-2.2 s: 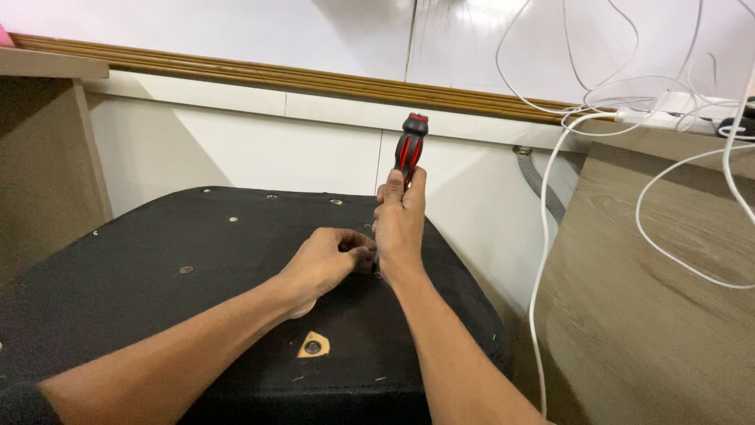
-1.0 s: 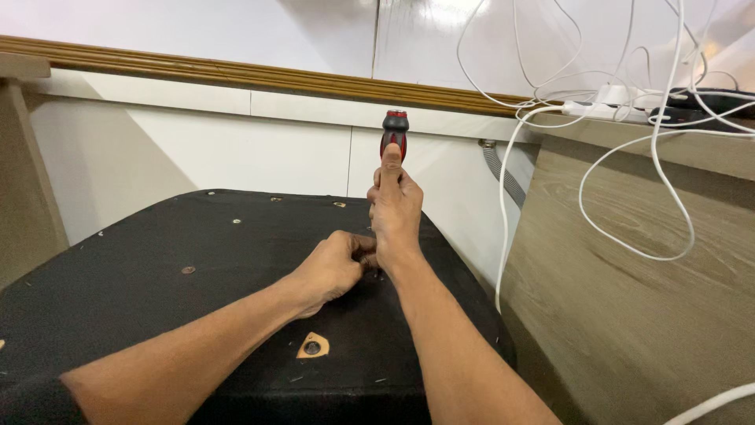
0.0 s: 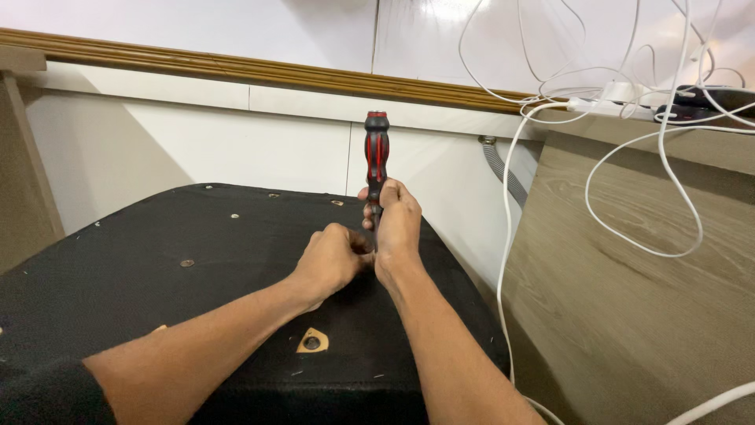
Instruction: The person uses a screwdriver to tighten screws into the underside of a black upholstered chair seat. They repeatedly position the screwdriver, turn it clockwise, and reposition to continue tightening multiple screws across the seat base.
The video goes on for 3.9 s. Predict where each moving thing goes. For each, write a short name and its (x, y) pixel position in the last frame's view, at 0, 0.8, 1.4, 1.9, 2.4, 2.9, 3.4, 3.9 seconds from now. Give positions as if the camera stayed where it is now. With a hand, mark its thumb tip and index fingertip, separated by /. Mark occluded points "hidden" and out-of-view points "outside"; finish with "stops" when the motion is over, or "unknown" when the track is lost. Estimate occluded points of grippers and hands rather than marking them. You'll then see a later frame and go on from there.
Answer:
red and black screwdriver: (376, 169) (369, 173) (392, 179) (392, 181) (387, 178) (383, 177) (378, 174) (384, 168)
left hand: (373, 259)/(368, 262) (376, 266)/(367, 272) (380, 269)/(381, 266) (390, 267)/(386, 267) (386, 268)/(385, 269) (381, 266)/(388, 267) (376, 261)/(385, 264) (382, 261)/(374, 265)
right hand: (388, 181)/(368, 184) (368, 190)/(368, 192) (389, 195)/(387, 197) (400, 194)/(386, 198) (391, 197)/(387, 195) (386, 193)/(372, 194) (385, 190)/(365, 195) (387, 189)/(382, 189)

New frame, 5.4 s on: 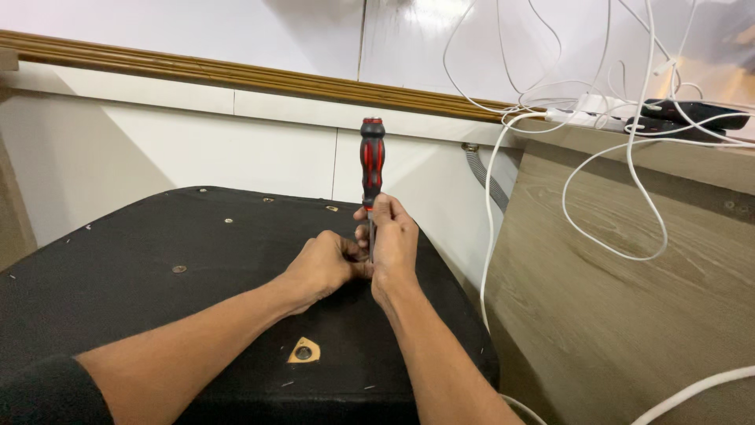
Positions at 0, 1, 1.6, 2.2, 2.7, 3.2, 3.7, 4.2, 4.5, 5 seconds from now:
left hand: (375, 273)/(363, 276) (369, 266)/(368, 267) (370, 269)/(372, 270) (372, 271)/(365, 274) (370, 270)/(360, 272) (373, 272)/(365, 271) (370, 270)/(365, 270) (377, 267)/(379, 264) (371, 271)/(363, 270) (370, 267)/(368, 268)

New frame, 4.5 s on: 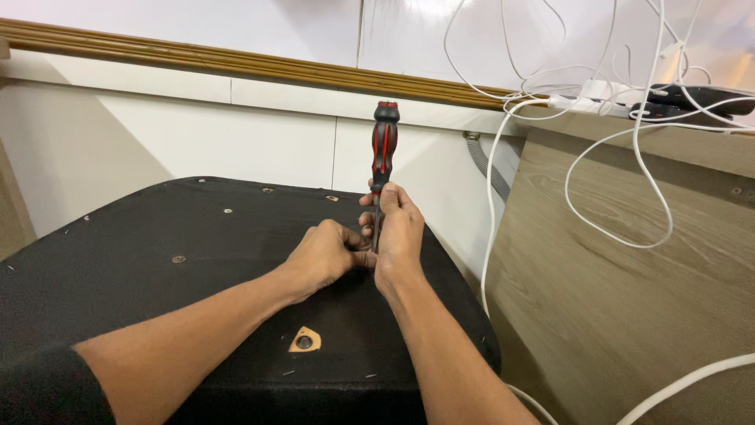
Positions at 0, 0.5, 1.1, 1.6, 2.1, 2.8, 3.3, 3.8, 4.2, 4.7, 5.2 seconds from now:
red and black screwdriver: (382, 166) (375, 165) (393, 166) (375, 168) (394, 167) (384, 167) (384, 169) (387, 170) (398, 172) (388, 169) (397, 169)
left hand: (373, 263)/(365, 262) (372, 259)/(370, 260) (374, 262)/(368, 267) (377, 260)/(376, 258) (373, 260)/(372, 259) (379, 258)/(379, 261) (373, 258)/(367, 257) (370, 252)/(377, 249) (378, 252)/(383, 248) (372, 250)/(378, 248) (372, 253)/(370, 256)
right hand: (385, 183)/(370, 182) (374, 188)/(375, 183) (389, 182)/(373, 182) (395, 185)/(368, 191) (388, 186)/(383, 185) (390, 187)/(371, 184) (371, 206)/(370, 208) (375, 214)/(369, 206) (383, 221)/(375, 209) (378, 218)/(374, 208) (374, 213)/(373, 212)

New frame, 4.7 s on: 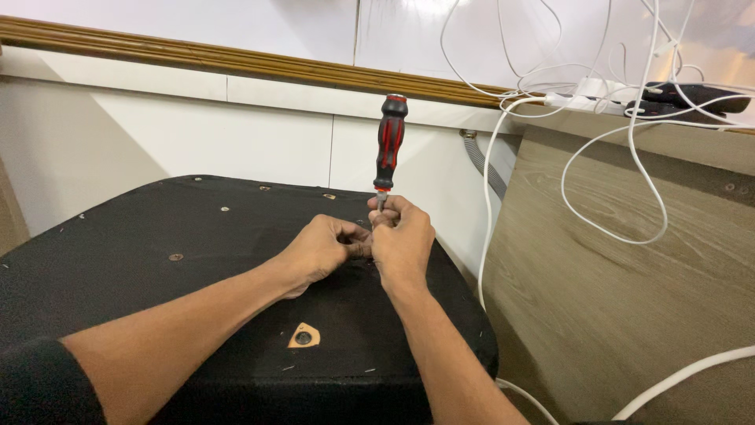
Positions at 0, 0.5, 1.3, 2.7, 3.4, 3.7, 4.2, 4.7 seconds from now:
red and black screwdriver: (386, 166) (394, 166) (394, 167) (384, 164) (391, 165) (398, 166) (403, 166) (389, 164)

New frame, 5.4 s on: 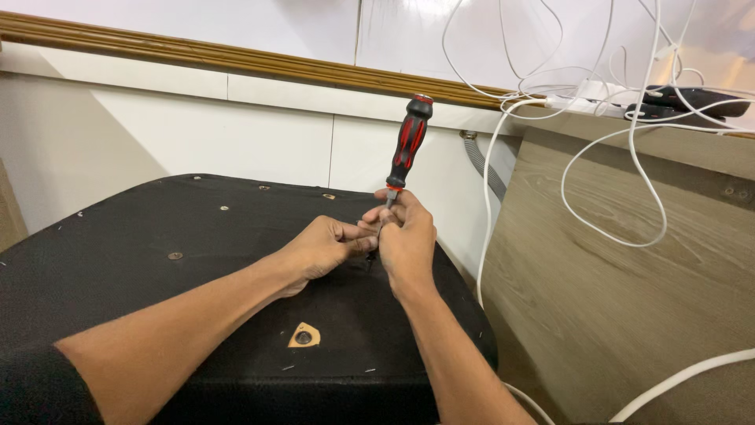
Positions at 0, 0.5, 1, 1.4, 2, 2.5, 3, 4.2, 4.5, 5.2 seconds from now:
red and black screwdriver: (401, 165) (374, 163) (379, 162) (394, 167) (384, 166) (391, 163) (377, 164) (400, 166) (395, 167) (391, 167)
left hand: (373, 244)/(380, 244) (362, 245)/(367, 247) (370, 242)/(378, 249) (371, 245)/(371, 245) (365, 242)/(373, 245) (369, 244)/(378, 242) (370, 244)/(376, 243) (371, 254)/(365, 252) (379, 261)/(377, 258) (374, 252)/(376, 255)
right hand: (385, 213)/(376, 197) (358, 185)/(373, 173) (374, 183)/(366, 176) (372, 204)/(381, 199) (370, 205)/(367, 202) (379, 207)/(368, 202) (372, 213)/(366, 213) (380, 203)/(376, 201) (384, 205)/(374, 194) (382, 211)/(372, 198)

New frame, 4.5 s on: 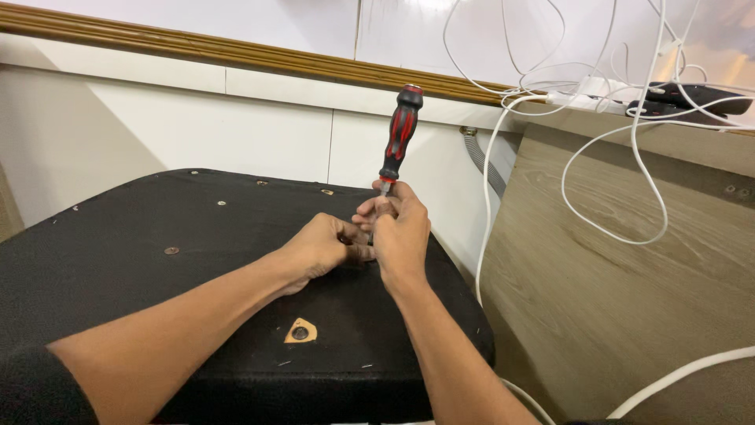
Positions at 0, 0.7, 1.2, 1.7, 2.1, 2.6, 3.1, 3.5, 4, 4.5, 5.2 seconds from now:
red and black screwdriver: (393, 159) (387, 159) (392, 164) (375, 173) (339, 196) (263, 211) (262, 225) stops
small dark screw: hidden hidden hidden hidden hidden hidden (319, 196) (342, 211) (337, 234) (346, 239) (359, 246)
left hand: (377, 255)/(375, 252) (372, 246)/(374, 249) (369, 239)/(374, 249) (366, 264)/(368, 259) (348, 236)/(347, 240) (314, 198)/(324, 179) (328, 205)/(328, 200) (336, 213)/(335, 195) (334, 234)/(345, 222) (331, 234)/(335, 236) (352, 247)/(357, 243)
right hand: (382, 198)/(372, 187) (380, 205)/(369, 192) (392, 205)/(380, 198) (391, 212)/(379, 210) (365, 225)/(363, 222) (318, 253)/(325, 249) (313, 250)/(317, 235) (339, 223)/(345, 212) (338, 246)/(342, 226) (335, 272)/(335, 249) (373, 239)/(374, 226)

